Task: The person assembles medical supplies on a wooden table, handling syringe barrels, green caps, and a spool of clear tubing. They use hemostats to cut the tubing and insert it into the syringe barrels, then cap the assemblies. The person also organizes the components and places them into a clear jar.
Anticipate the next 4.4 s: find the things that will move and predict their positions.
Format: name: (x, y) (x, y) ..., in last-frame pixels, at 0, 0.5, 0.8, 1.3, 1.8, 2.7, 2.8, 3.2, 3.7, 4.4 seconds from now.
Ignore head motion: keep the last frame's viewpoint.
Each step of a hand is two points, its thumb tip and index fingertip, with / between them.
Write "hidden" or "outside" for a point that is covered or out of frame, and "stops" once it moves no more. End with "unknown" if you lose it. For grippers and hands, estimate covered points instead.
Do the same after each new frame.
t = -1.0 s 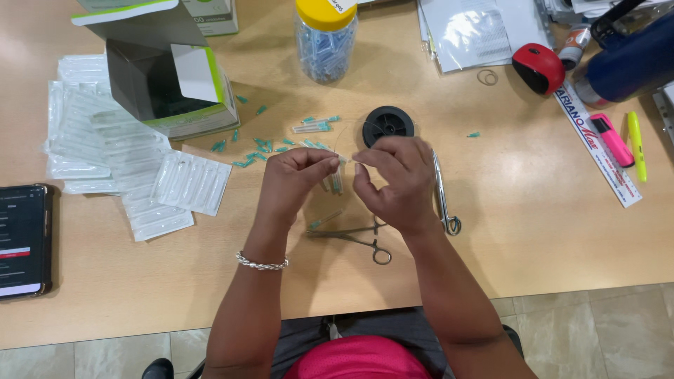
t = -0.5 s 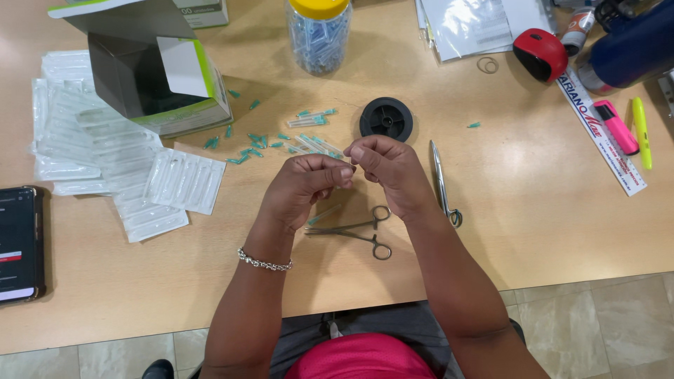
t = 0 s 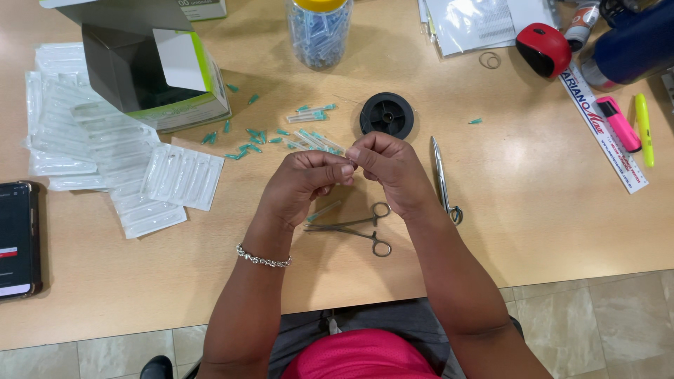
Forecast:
thin metal needle: (351, 164) (353, 165) (353, 164) (353, 164) (353, 163) (352, 162) (352, 162) (352, 162) (353, 164) (343, 152)
left hand: (352, 170)/(352, 165) (354, 172)/(355, 167) (353, 170)/(354, 165) (352, 170)/(353, 166) (352, 170)/(352, 166) (353, 170)/(352, 166) (353, 169)/(352, 167) (352, 169)/(352, 167) (353, 172)/(353, 167) (334, 150)/(335, 150)
right hand: (352, 150)/(354, 157) (357, 146)/(358, 155) (356, 144)/(356, 155) (355, 145)/(354, 156) (354, 149)/(354, 159) (354, 147)/(353, 157) (354, 146)/(353, 156) (354, 146)/(351, 157) (354, 148)/(354, 159) (380, 248)/(370, 220)

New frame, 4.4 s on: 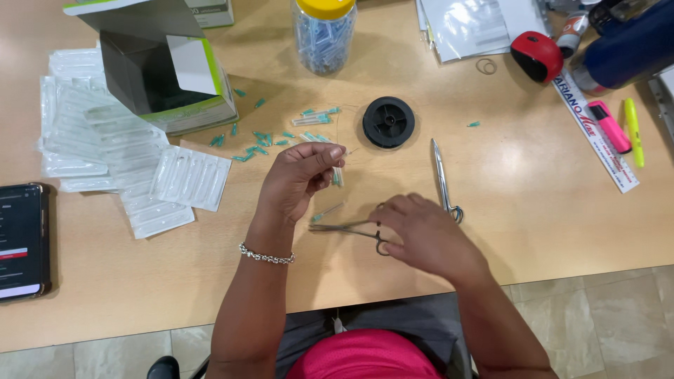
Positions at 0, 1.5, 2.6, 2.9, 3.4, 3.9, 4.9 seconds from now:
curved steel hemostat: (356, 230) (351, 165) (348, 167) (350, 165) (348, 173) (355, 166) (357, 165)
thin metal needle: (348, 153) (342, 144) (337, 145) (337, 145) (324, 132) (344, 144) (343, 144)
short length of thin clear line: (361, 149) hidden hidden hidden hidden (384, 141) hidden
left hand: (340, 151)/(340, 151) (343, 149)/(338, 142) (336, 148)/(332, 142) (335, 151)/(332, 144) (325, 138)/(326, 137) (342, 150)/(341, 146) (339, 151)/(339, 142)
right hand: (384, 245)/(374, 219) (396, 195)/(348, 207) (366, 198)/(360, 217) (364, 188)/(361, 211) (385, 196)/(340, 214) (400, 180)/(356, 213) (395, 176)/(354, 212)

